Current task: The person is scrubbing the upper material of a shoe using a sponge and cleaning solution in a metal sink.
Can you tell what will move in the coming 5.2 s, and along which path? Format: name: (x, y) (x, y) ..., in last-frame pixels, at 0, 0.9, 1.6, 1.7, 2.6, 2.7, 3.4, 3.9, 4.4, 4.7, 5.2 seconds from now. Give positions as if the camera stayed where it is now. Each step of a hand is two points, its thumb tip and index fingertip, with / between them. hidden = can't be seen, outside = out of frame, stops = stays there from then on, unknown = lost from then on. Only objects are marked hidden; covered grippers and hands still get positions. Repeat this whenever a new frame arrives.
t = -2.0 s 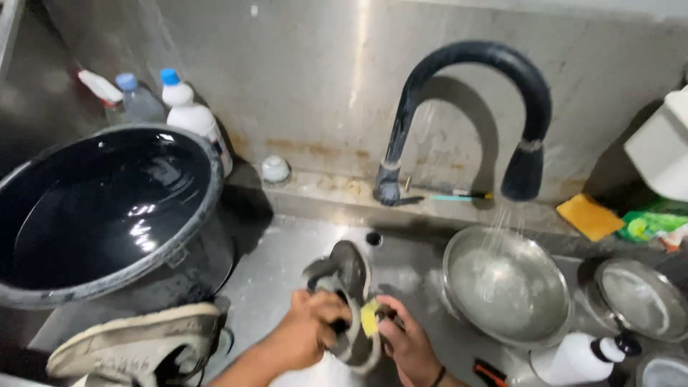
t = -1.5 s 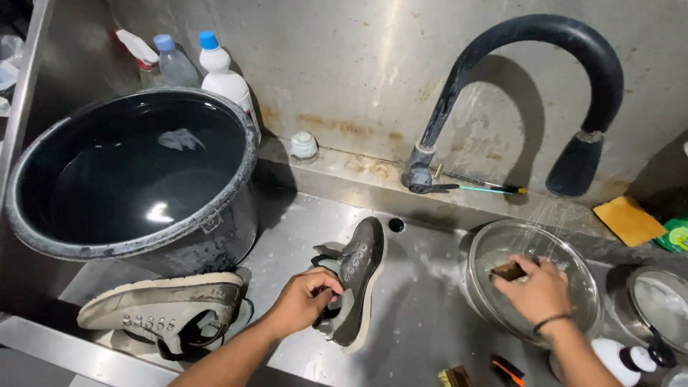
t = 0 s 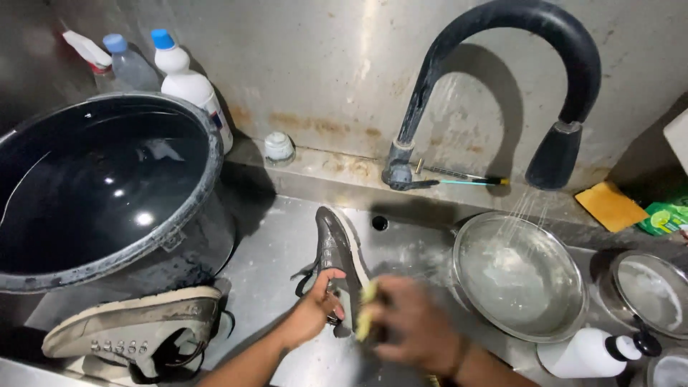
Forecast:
dark grey sneaker with white sole: (339, 267) (343, 263) (345, 295) (339, 293) (337, 277) (322, 285) (302, 288) (316, 286) (326, 280) (357, 288) (378, 306)
wooden scrub brush with yellow bristles: (371, 312) (330, 266) (377, 280) (331, 307) (371, 270) (399, 274) (299, 292) (373, 271) (423, 341) (456, 357) (456, 357)
left hand: (333, 298)/(342, 275) (324, 325)/(338, 257) (315, 323)/(325, 270) (319, 327)/(330, 283) (303, 327)/(332, 299) (290, 321)/(318, 295) (289, 306)/(305, 255) (291, 294)/(298, 250) (296, 275)/(307, 251) (333, 289)/(350, 278) (349, 314)/(357, 286)
right hand: (375, 328)/(369, 301) (341, 311)/(336, 296) (380, 300)/(380, 278) (331, 327)/(334, 292) (371, 288)/(377, 276) (395, 279)/(400, 257) (336, 291)/(332, 273) (369, 281)/(379, 260) (408, 371)/(413, 338) (377, 326)/(389, 299) (415, 315)/(417, 301)

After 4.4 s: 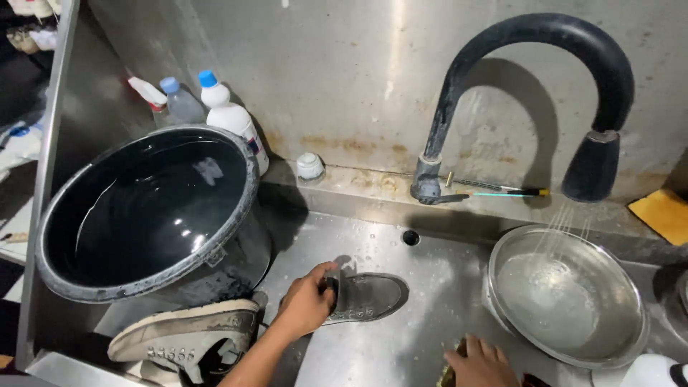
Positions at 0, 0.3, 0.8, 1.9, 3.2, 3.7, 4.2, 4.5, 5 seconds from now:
dark grey sneaker with white sole: (355, 298) (386, 305) (408, 325) (415, 314) (386, 275) (380, 285) (389, 269) (395, 265) (393, 296)
wooden scrub brush with yellow bristles: (454, 363) (485, 380) stops
left hand: (326, 292)/(336, 268) (361, 306)/(378, 295) (378, 332)/(386, 304) (397, 298)/(402, 272) (378, 256)/(347, 229) (343, 255)/(329, 242) (331, 244)/(326, 242) (329, 255)/(323, 245) (338, 304)/(347, 279)
right hand: outside/(447, 361) (408, 346)/(419, 318) (448, 336)/(450, 321) (550, 275)/(552, 272) (475, 248)/(464, 254) (491, 264)/(480, 267) (452, 299)/(454, 290) (463, 300)/(467, 282) (457, 303)/(457, 278)

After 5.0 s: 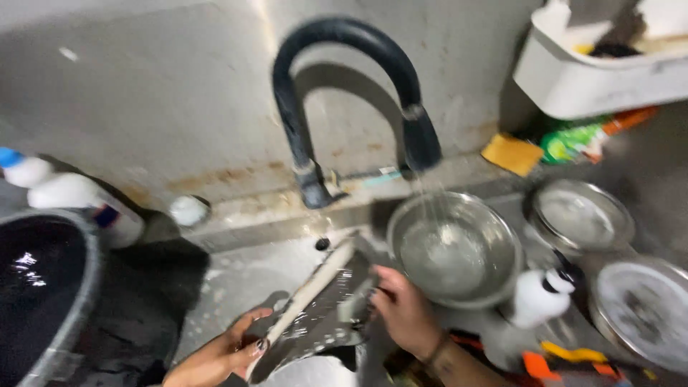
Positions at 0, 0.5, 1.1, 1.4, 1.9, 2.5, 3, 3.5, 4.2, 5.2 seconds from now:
dark grey sneaker with white sole: (317, 312) (303, 335) (300, 336) (298, 327) (281, 327) (275, 340) (280, 335) (280, 330) (289, 340) (280, 340)
wooden scrub brush with yellow bristles: (400, 363) (400, 363) (400, 358) (442, 249) (325, 267) (314, 283) (409, 245) (307, 294) (339, 362) (396, 342)
left hand: (263, 345)/(271, 313) (284, 338)/(271, 350) (287, 342)/(287, 294) (303, 344)/(298, 301) (276, 375)/(280, 308) (275, 374)/(278, 306) (281, 358)/(280, 312) (284, 367)/(286, 295) (289, 376)/(297, 306) (311, 352)/(298, 314)
right hand: (375, 294)/(370, 270) (468, 336)/(470, 346) (393, 377)/(402, 341) (441, 271)/(447, 235) (315, 289)/(318, 269) (311, 298)/(308, 276) (392, 265)/(399, 245) (325, 318)/(319, 266) outside/(320, 349) unknown

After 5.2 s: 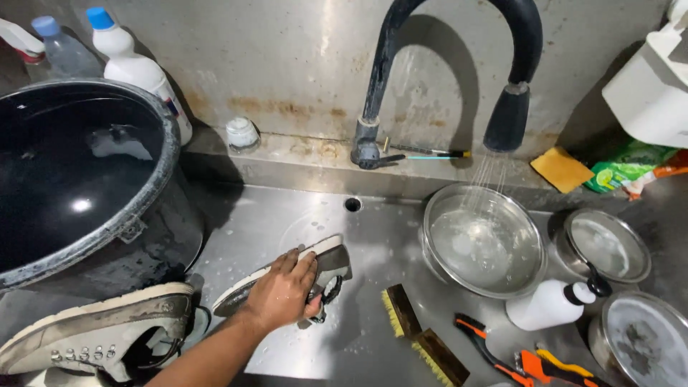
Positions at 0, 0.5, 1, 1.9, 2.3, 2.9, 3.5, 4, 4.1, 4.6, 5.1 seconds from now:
wooden scrub brush with yellow bristles: (400, 311) (400, 311) (403, 290) (334, 240) (342, 298) (466, 250) (334, 260) (365, 280) (433, 240) (328, 261) (335, 286)
left hand: (319, 298)/(314, 261) (318, 303)/(312, 261) (315, 311)/(314, 265) (321, 309)/(317, 263) (321, 306)/(318, 263) (333, 298)/(308, 262) (328, 308)/(312, 253) (323, 308)/(317, 255) (311, 304)/(317, 251) (318, 292)/(318, 240) (311, 282)/(319, 236)

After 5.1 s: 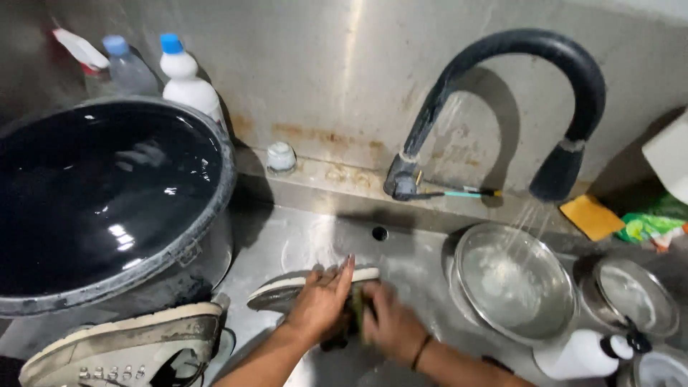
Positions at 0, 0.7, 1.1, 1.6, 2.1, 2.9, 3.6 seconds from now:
wooden scrub brush with yellow bristles: (362, 312) (466, 267) (361, 310) (373, 336) (427, 267) (365, 327) (372, 297)
left hand: (336, 306)/(349, 260) (342, 315)/(343, 278) (340, 316)/(344, 268) (332, 299)/(342, 264) (347, 314)/(346, 268) (344, 314)/(342, 263) (345, 309)/(349, 276)
right hand: (365, 314)/(365, 290) (473, 269)/(480, 250) (362, 307)/(367, 290) (374, 343)/(372, 317) (422, 279)/(430, 245) (367, 344)/(365, 325) (374, 287)/(380, 291)

